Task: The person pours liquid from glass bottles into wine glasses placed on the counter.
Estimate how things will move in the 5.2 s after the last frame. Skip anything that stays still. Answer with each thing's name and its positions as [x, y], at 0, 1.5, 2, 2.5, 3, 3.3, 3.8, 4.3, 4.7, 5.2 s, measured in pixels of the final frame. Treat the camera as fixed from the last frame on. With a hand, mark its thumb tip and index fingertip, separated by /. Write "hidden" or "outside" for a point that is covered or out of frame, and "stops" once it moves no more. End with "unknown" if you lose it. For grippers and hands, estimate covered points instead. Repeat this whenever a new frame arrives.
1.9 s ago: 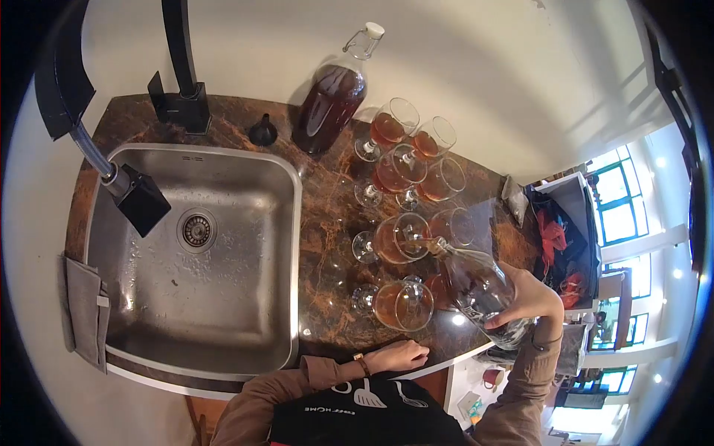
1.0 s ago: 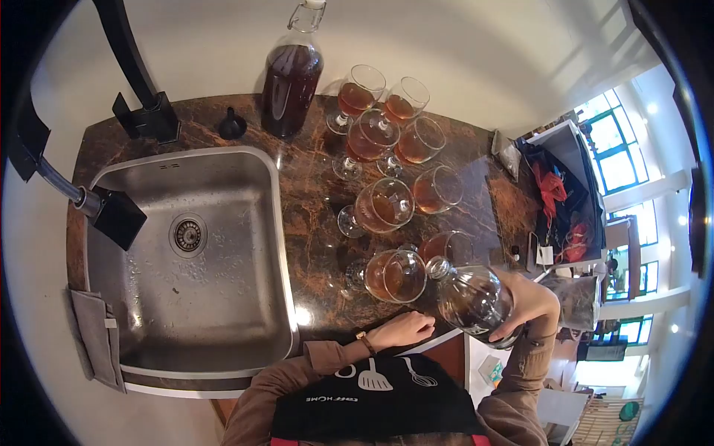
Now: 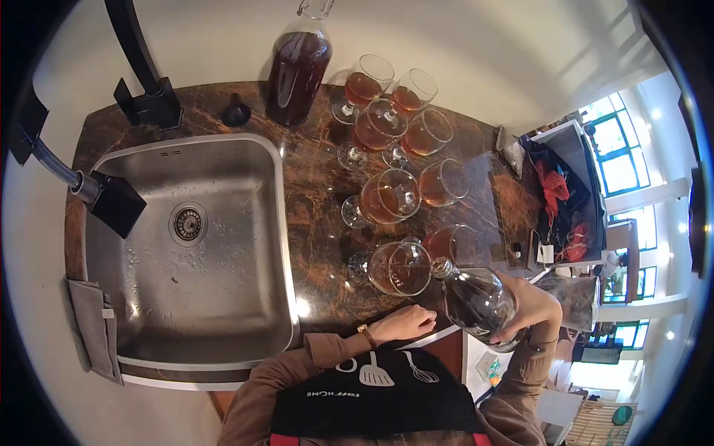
clear glass bottle with white lettering: [481, 302] [477, 247] [476, 239] [476, 236] [503, 255] [500, 302] [431, 328] [391, 324] [386, 330] [383, 330]
left hand: [434, 322]/[426, 320] [434, 321]/[426, 320] [434, 321]/[427, 319] [435, 321]/[427, 320] [435, 322]/[425, 320] [436, 332]/[424, 330] [313, 342]/[305, 345] [233, 343]/[231, 350] [228, 348]/[227, 356] [222, 350]/[223, 360]
right hand: [493, 342]/[479, 276] [489, 283]/[481, 226] [491, 278]/[484, 215] [493, 276]/[477, 215] [505, 305]/[493, 231] [489, 340]/[506, 278] [403, 360]/[439, 304] [354, 351]/[408, 304] [351, 349]/[405, 314] [348, 348]/[403, 315]

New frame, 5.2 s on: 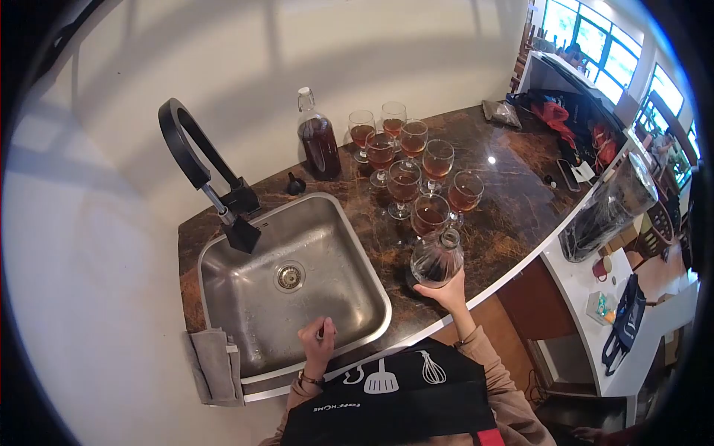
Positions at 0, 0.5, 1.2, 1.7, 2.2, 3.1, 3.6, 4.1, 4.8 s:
small translucent bottle stopper: [553, 184] [553, 184] [553, 184] [551, 184] [538, 191] [457, 233] [460, 232] [460, 226] [452, 231]
left hand: [327, 315]/[329, 329] [350, 304]/[352, 308] [442, 271]/[407, 245] [449, 275]/[412, 258] [435, 280]/[394, 262] [376, 327]/[358, 297] [414, 297]/[408, 270] [444, 233]/[443, 221] [441, 232]/[438, 227]
right hand: [416, 283]/[445, 244] [417, 289]/[455, 233] [552, 197]/[556, 192] [546, 187]/[551, 179] [542, 175]/[540, 174] [449, 242]/[456, 226] [450, 244]/[458, 226] [450, 247]/[455, 230] [442, 254]/[444, 235]

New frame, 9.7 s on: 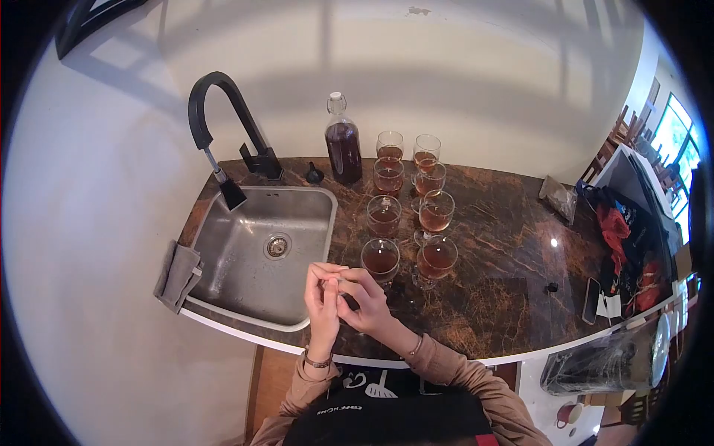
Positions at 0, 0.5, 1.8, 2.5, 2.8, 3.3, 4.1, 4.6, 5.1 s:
clear glass bottle with white lettering: [348, 303] [348, 304] [351, 304] [348, 309] [316, 297] [305, 299] [361, 345] [450, 344] [459, 330]
small translucent bottle stopper: hidden hidden [340, 284] [480, 277] [475, 283] [468, 280] stops
left hand: [331, 274]/[334, 277] [333, 273]/[334, 276] [323, 277]/[333, 268] [347, 286]/[346, 273] [260, 258]/[280, 251] [242, 254]/[272, 243] [354, 338]/[379, 320] [382, 370]/[379, 369] [375, 384]/[372, 374]
right hand: [335, 295]/[334, 280] [333, 297]/[333, 280] [338, 295]/[340, 282] [480, 272]/[485, 270] [469, 277]/[474, 277] [472, 273]/[479, 263] [344, 367]/[389, 325] [428, 346]/[472, 329] [442, 331]/[481, 314]

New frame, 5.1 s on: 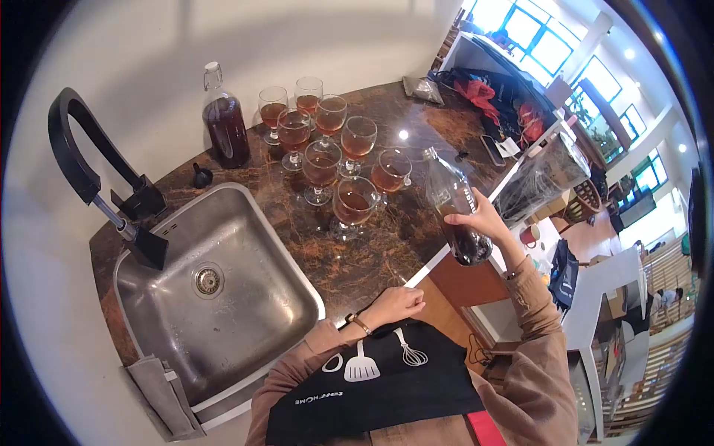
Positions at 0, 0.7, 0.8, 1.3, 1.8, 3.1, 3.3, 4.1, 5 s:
right hand: [449, 216]/[459, 189] [450, 218]/[461, 186] [450, 217]/[461, 185] [451, 214]/[461, 183] [451, 212]/[457, 178] [452, 209]/[457, 176] [450, 209]/[455, 175] [453, 209]/[460, 171] [446, 214]/[445, 176]

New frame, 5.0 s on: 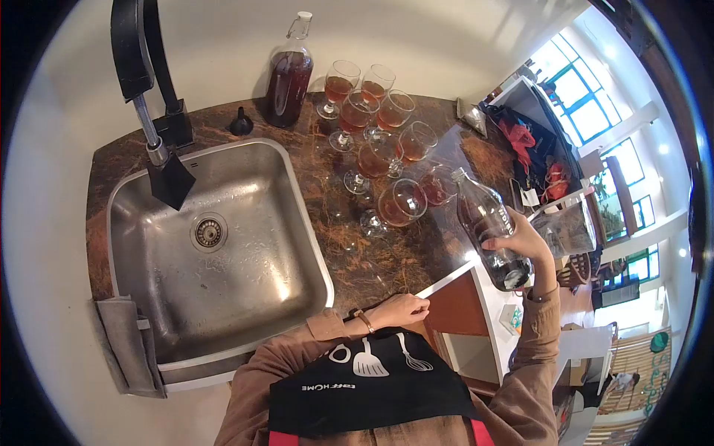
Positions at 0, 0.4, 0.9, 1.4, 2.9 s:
clear glass bottle with white lettering: [491, 231] [480, 239] [477, 240] [477, 239] [460, 190]
right hand: [486, 244]/[491, 209] [479, 257]/[484, 215] [478, 259]/[484, 215] [476, 259]/[485, 217] [455, 201]/[457, 171]

